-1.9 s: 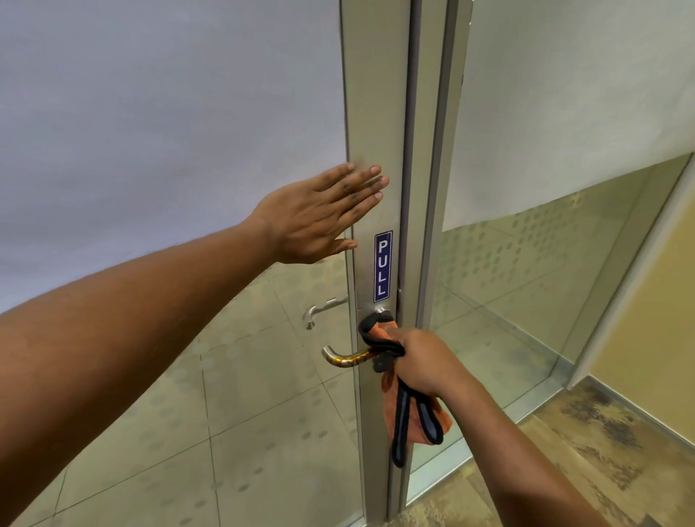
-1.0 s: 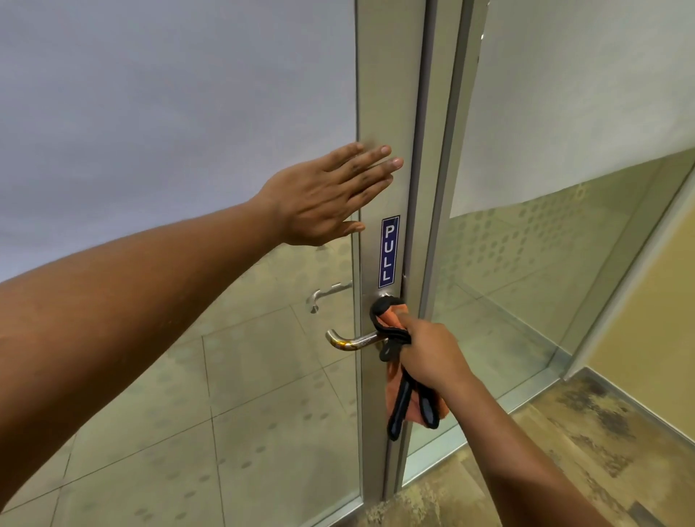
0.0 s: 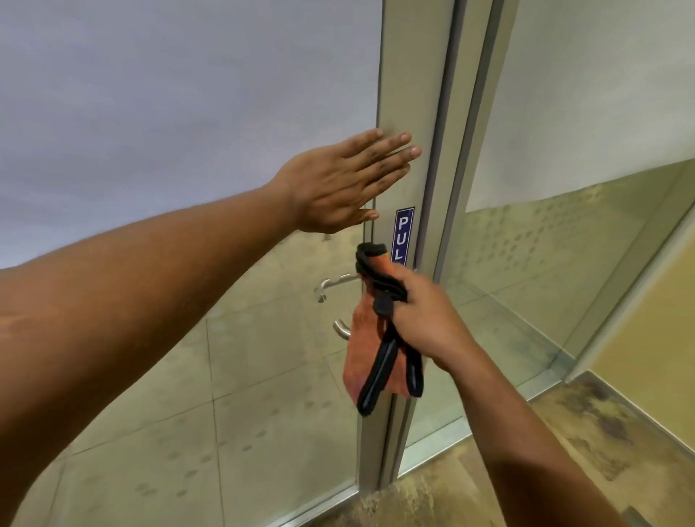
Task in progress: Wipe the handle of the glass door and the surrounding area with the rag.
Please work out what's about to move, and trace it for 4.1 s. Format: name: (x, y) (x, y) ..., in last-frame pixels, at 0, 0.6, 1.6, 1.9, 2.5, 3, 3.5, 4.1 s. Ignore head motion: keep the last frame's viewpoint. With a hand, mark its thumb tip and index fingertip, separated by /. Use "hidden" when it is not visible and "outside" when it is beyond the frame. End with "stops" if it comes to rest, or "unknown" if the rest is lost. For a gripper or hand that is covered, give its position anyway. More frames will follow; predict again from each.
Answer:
orange rag with black trim: (375, 331) (312, 343) (345, 389) (348, 394) (382, 376) (353, 412) (364, 374) (361, 381)
right hand: (378, 299)/(364, 259) (333, 342)/(306, 317) (346, 355)/(340, 351) (346, 361)/(339, 358) (364, 325)/(356, 322) (339, 361)/(321, 339) (341, 320)/(338, 317) (352, 330)/(359, 341)

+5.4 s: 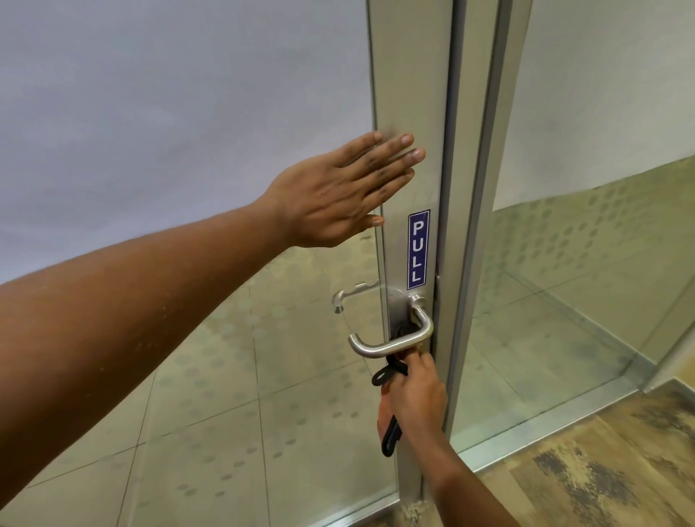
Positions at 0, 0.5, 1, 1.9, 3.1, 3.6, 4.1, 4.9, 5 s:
orange rag with black trim: (389, 397) (395, 430) (386, 377) (450, 354) (413, 350) (368, 362) (405, 377) (370, 396) (355, 409)
right hand: (399, 373)/(400, 365) (402, 412)/(401, 380) (392, 371)/(394, 361) (433, 299)/(415, 289) (376, 326)/(378, 328) (372, 347)/(338, 335) (416, 367)/(387, 370) (379, 358)/(339, 324) (363, 370)/(327, 343)

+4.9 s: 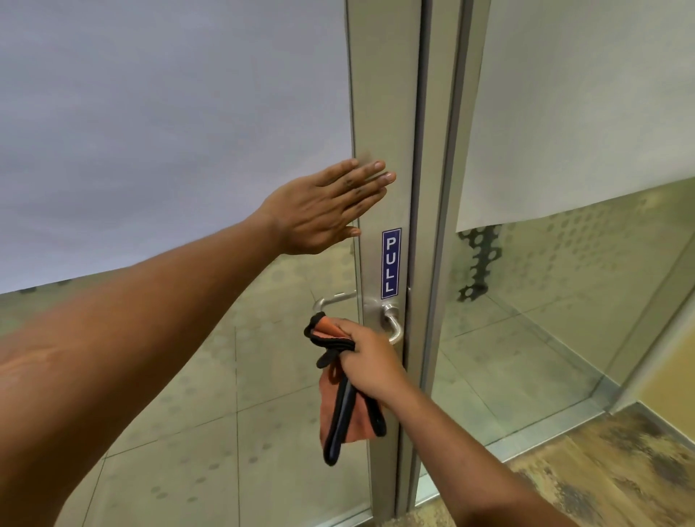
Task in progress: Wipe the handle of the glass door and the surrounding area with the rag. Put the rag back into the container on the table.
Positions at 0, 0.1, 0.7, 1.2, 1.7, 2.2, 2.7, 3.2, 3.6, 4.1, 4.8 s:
orange rag with black trim: (341, 391) (327, 402) (379, 368) (487, 358) (631, 455) hidden hidden hidden hidden hidden hidden
left hand: (362, 227)/(386, 180) (365, 225)/(386, 177) (383, 234)/(367, 190) (481, 330)/(476, 312) (676, 486)/(615, 421) unknown
right hand: (351, 357)/(317, 326) (336, 367)/(305, 342) (386, 313)/(382, 309) (534, 304)/(472, 317) outside/(591, 391) unknown

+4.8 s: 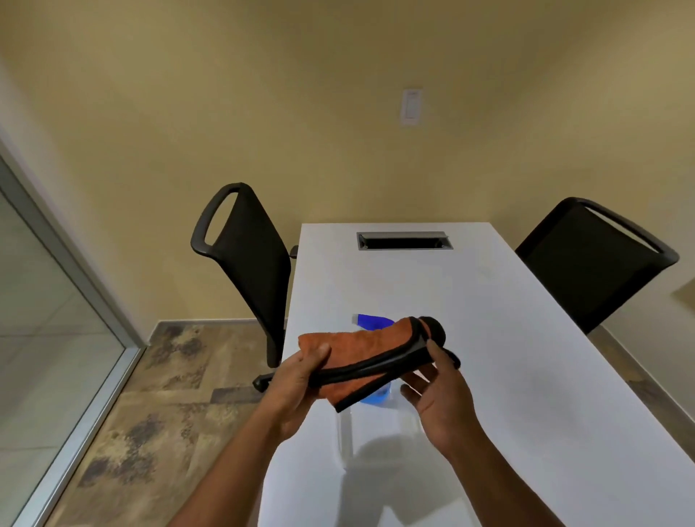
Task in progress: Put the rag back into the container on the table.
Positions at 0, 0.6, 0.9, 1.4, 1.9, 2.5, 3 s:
orange rag with black trim: (369, 359) (374, 381) (366, 403) (379, 413) (372, 418) (375, 425) (373, 424)
left hand: (326, 343)/(335, 344) (375, 346)/(381, 353) (369, 381)/(368, 374) (385, 394)/(382, 375) (372, 392)/(372, 387) (374, 443)/(373, 423) (372, 436)/(371, 410)
right hand: (424, 347)/(413, 344) (367, 395)/(373, 347) (387, 395)/(376, 379) (393, 398)/(388, 377) (387, 398)/(390, 401) (370, 413)/(390, 406) (377, 437)/(377, 416)

